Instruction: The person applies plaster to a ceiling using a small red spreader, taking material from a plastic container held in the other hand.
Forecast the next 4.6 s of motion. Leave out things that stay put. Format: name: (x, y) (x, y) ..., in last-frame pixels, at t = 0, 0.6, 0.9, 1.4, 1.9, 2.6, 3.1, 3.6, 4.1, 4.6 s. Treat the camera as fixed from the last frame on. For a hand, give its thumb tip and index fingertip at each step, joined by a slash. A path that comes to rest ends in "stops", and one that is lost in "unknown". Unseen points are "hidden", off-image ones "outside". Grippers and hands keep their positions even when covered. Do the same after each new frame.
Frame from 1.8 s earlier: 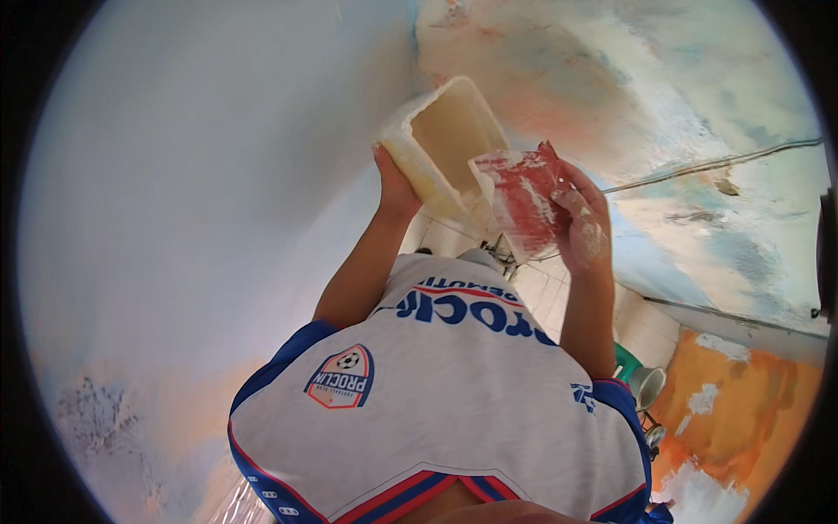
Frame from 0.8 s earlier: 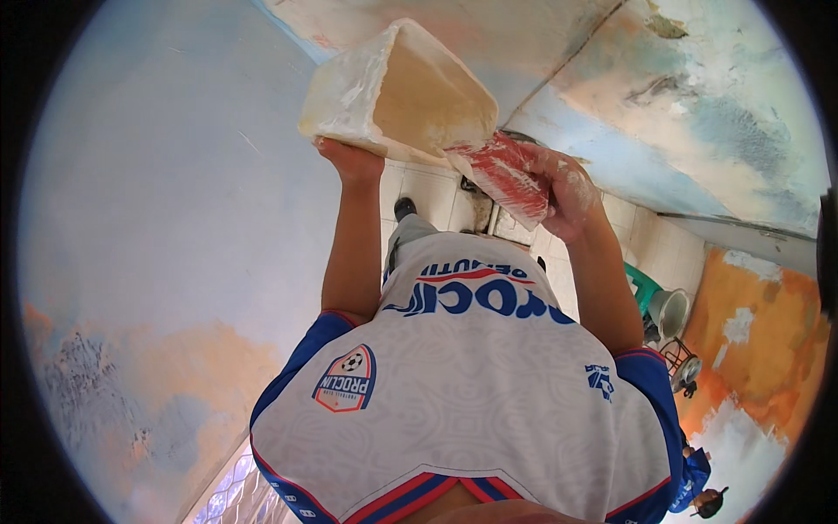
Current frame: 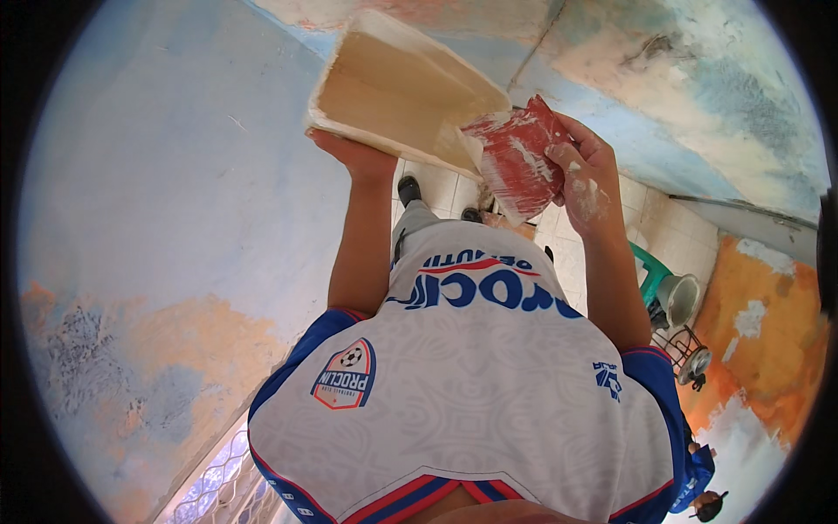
cream plastic plaster container: (406, 94) (421, 85) (438, 100) (415, 126) (439, 123) (404, 80) (408, 82) (393, 82) (391, 82) (399, 85)
small red spreader: (519, 157) (519, 166) (514, 155) (533, 116) (521, 67) (502, 47) (490, 55) (464, 59) outside outside
left hand: (295, 136)/(341, 70) (311, 103)/(356, 51) (362, 112)/(396, 76) (348, 137)/(383, 106) (373, 143)/(412, 107) (338, 97)/(377, 71) (341, 90)/(383, 70) (335, 93)/(375, 70) (328, 91)/(369, 65) (336, 94)/(374, 73)
right hand: (550, 145)/(537, 120) (551, 152)/(534, 127) (549, 149)/(528, 125) (568, 136)/(544, 101) (545, 94)/(539, 71) (524, 72)/(520, 71) (529, 73)/(501, 69) (495, 63)/(489, 50) outside outside

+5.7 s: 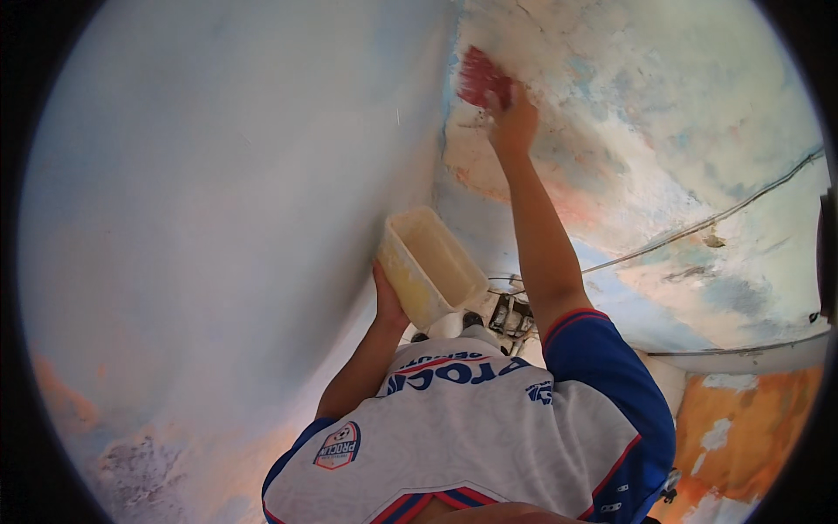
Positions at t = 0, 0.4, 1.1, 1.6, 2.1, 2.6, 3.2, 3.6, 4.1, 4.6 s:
cream plastic plaster container: (431, 266) (427, 265) (419, 277) (414, 277) (416, 280) (418, 276) (409, 279) (411, 274) (414, 281) (406, 283)
small red spreader: (483, 80) (485, 87) (461, 84) (473, 94) (460, 101) (462, 76) (514, 127) (501, 123) (508, 150) (493, 144)
left hand: (373, 262)/(406, 246) (369, 264)/(404, 246) (360, 272)/(395, 254) (359, 276)/(392, 257) (358, 277)/(391, 258) (358, 273)/(390, 254) (353, 277)/(383, 259) (352, 271)/(385, 249) (353, 277)/(385, 258) (350, 278)/(381, 258)
right hand: (489, 97)/(502, 96) (491, 103)/(504, 107) (462, 101)/(477, 97) (468, 104)/(483, 106) (465, 111)/(479, 110) (461, 90)/(478, 87) (501, 136)/(509, 142) (495, 131)/(505, 135) (497, 155)/(506, 156) (489, 154)/(498, 157)

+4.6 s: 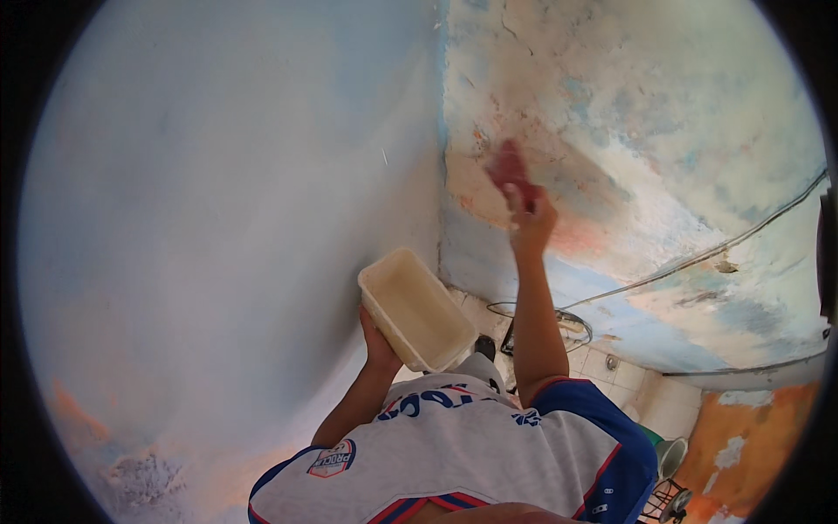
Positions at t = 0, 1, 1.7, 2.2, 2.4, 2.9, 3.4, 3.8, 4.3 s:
cream plastic plaster container: (416, 310) hidden hidden (408, 305) (415, 309) (405, 304) (410, 302) (430, 320) (560, 348)
small red spreader: (511, 172) (493, 173) (499, 148) (498, 144) (613, 203) (561, 172) (535, 179) (662, 257) (688, 356)
right hand: (506, 183)/(515, 185) (494, 179)/(504, 180) (507, 163)/(516, 162) (508, 158)/(521, 163) (610, 208)/(613, 212) (570, 183)/(577, 184) (538, 193)/(549, 192) (663, 264)/(663, 262) (699, 367)/(699, 353)

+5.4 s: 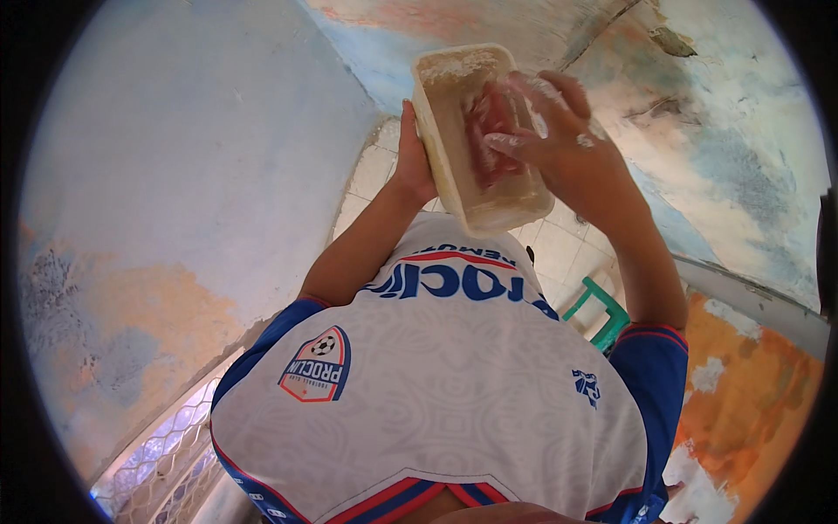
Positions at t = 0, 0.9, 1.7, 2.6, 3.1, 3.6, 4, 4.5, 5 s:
cream plastic plaster container: (477, 138) (393, 83) (327, 59) (343, 68) (387, 65) (442, 75) (469, 78) hidden hidden
small red spreader: (492, 131) (381, 76) (307, 44) (302, 51) (344, 71) (435, 50) (471, 64) (505, 84) (504, 106)
left hand: (406, 99)/(471, 92) (298, 88)/(354, 51) (255, 57)/(309, 25) (298, 52)/(336, 41) (312, 49)/(369, 32) (360, 47)/(423, 38) (375, 56)/(445, 38) unknown
right hand: (530, 151)/(503, 141) (406, 93)/(419, 68) (319, 62)/(329, 34) (298, 61)/(299, 38) (348, 76)/(346, 55) (453, 77)/(466, 52) (483, 82)/(497, 69) (524, 106)/(528, 84) (515, 131)/(502, 92)

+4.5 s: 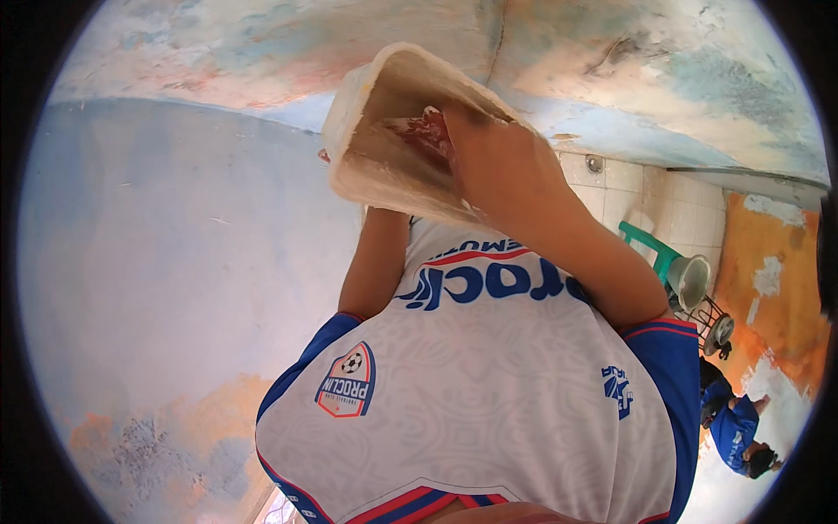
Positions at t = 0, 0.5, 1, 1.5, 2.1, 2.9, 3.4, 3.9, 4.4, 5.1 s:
cream plastic plaster container: hidden hidden hidden hidden (297, 156) (355, 181) (343, 184) (331, 188) (340, 186) (343, 180)
small red spreader: (427, 135) (437, 160) (430, 168) (389, 183) (310, 124) (252, 63) (258, 64) (272, 52) (280, 66) (262, 75)
right hand: (457, 150)/(451, 120) (459, 181)/(428, 145) (438, 178)/(426, 155) (407, 186)/(399, 168) (325, 112)/(324, 99) (289, 58)/(253, 64) (295, 66)/(270, 75) (301, 59)/(282, 61) (305, 77)/(283, 80) (301, 82)/(278, 84)

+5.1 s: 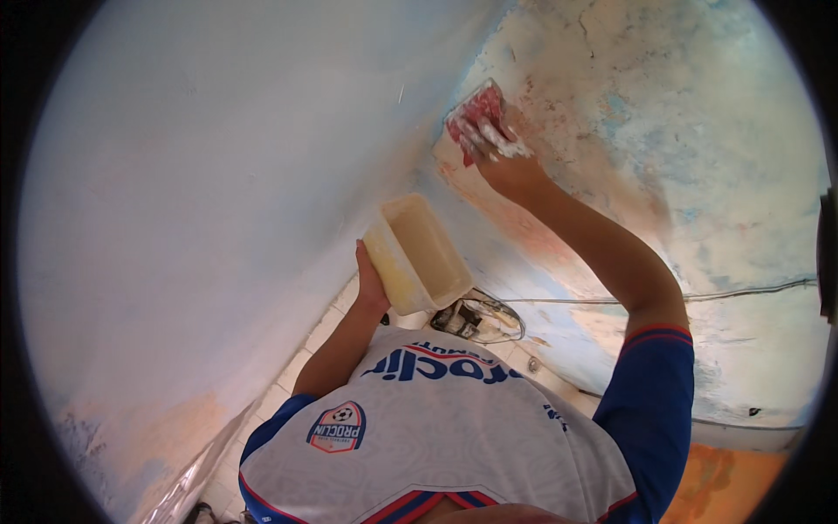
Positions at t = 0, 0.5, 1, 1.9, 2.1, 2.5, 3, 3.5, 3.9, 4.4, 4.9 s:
cream plastic plaster container: (416, 254) (416, 263) (414, 267) (404, 271) (401, 270) (407, 265) stops
small red spreader: (477, 118) (466, 116) (484, 134) (492, 120) (502, 152) (506, 149) (478, 162) (498, 167) (457, 120) (521, 161) (541, 167)
left hand: (360, 242)/(399, 229) (360, 242)/(401, 232) (358, 245)/(399, 237) (350, 251)/(389, 244) (346, 251)/(385, 244) (351, 248)/(391, 240) (350, 248)/(390, 240) (357, 249)/(396, 242) stops
right hand: (492, 161)/(477, 140) (477, 161)/(467, 138) (492, 155)/(489, 150) (494, 134)/(502, 138) (494, 158)/(499, 160) (497, 159)/(501, 159) (478, 164)/(486, 163) (497, 177)/(502, 165) (466, 148)/(456, 133) (523, 190)/(516, 165) (544, 190)/(537, 166)

